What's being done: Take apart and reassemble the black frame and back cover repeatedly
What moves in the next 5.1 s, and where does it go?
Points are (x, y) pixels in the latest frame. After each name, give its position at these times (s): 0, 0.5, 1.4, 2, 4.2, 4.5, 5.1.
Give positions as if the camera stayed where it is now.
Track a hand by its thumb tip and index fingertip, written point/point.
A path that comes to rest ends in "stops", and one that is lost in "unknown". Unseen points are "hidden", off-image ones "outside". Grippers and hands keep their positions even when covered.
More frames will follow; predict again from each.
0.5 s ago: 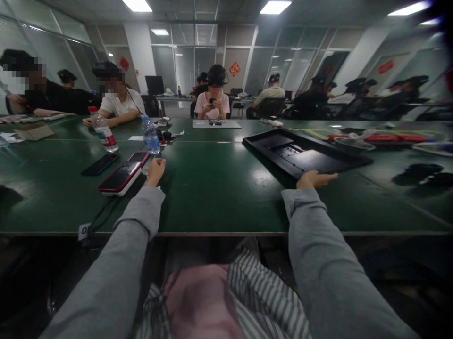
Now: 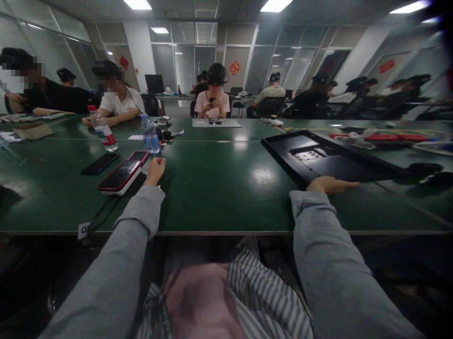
black rectangular monitor frame: (316, 146) (335, 139) (222, 138) (212, 152) (214, 160) (215, 159) (218, 150)
black monitor back cover: (309, 155) (319, 158) (319, 158) (319, 158) (319, 158) (319, 158) (282, 152)
left hand: (163, 160)/(162, 160) (164, 161)/(163, 160) (171, 160)/(164, 153) (165, 161)/(167, 163) (183, 168)/(179, 162) (188, 173)/(182, 171) (184, 166)/(180, 165)

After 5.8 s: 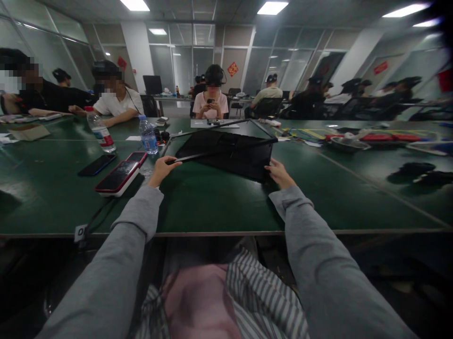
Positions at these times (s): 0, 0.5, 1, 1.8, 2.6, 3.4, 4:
black rectangular monitor frame: (217, 139) (217, 148) (221, 150) (218, 153) (211, 156) stops
black monitor back cover: (228, 154) (220, 153) (219, 154) (218, 155) (211, 157) stops
left hand: (181, 163)/(177, 161) (184, 167)/(181, 162) (184, 169)/(185, 166) unknown

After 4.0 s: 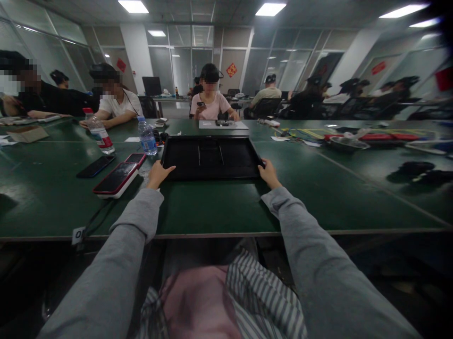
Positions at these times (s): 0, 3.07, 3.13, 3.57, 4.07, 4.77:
black rectangular monitor frame: (211, 156) (330, 148) (332, 142) (260, 132) (216, 137) (214, 137)
black monitor back cover: (211, 157) (318, 159) stops
left hand: (175, 167)/(164, 162) (165, 161)/(165, 164) (164, 160)/(165, 165) (162, 160)/(163, 160) (160, 155)/(157, 153) (164, 158)/(162, 159)
right hand: (259, 165)/(259, 159) (327, 174)/(362, 168) (321, 169)/(356, 162) (276, 152)/(284, 137) (259, 156)/(266, 147) (258, 161)/(264, 156)

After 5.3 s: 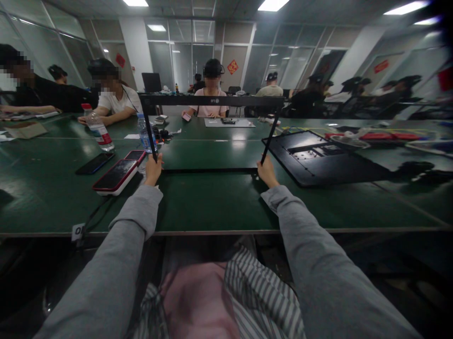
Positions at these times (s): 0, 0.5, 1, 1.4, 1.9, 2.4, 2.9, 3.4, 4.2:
black rectangular monitor frame: (210, 135) (208, 157) stops
left hand: (160, 155)/(158, 156) (165, 164)/(160, 163) (164, 164)/(161, 161) (163, 165)/(163, 162) (164, 165)/(164, 164) (164, 166)/(165, 162) stops
right hand: (257, 160)/(260, 156) (258, 166)/(256, 162) stops

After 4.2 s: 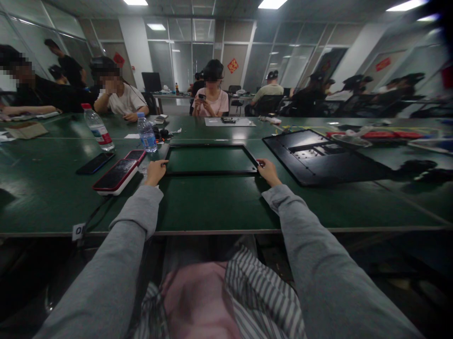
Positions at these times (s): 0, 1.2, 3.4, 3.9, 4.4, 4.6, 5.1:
left hand: (164, 165)/(167, 161) (164, 166)/(167, 161) (186, 172)/(181, 166) (186, 172)/(182, 167) (184, 168)/(178, 162) (174, 159)/(163, 153) (182, 174)/(172, 156)

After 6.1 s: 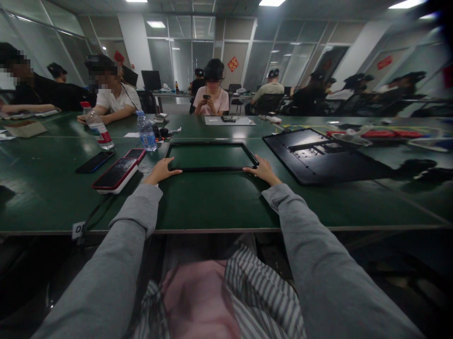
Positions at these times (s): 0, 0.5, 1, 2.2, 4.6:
black rectangular monitor frame: (210, 156) (210, 156) (210, 155) (210, 154) (223, 146)
black monitor back cover: (319, 155) (319, 155) (319, 155) (319, 155) (222, 150)
left hand: (181, 171)/(175, 158) (182, 171)/(176, 160) (181, 171)/(176, 161) (184, 170)/(180, 168) (189, 164)/(186, 162)
right hand: (243, 168)/(255, 154) (242, 168)/(253, 156) (243, 168)/(254, 156) (245, 166)/(255, 156) (268, 156)/(270, 153)

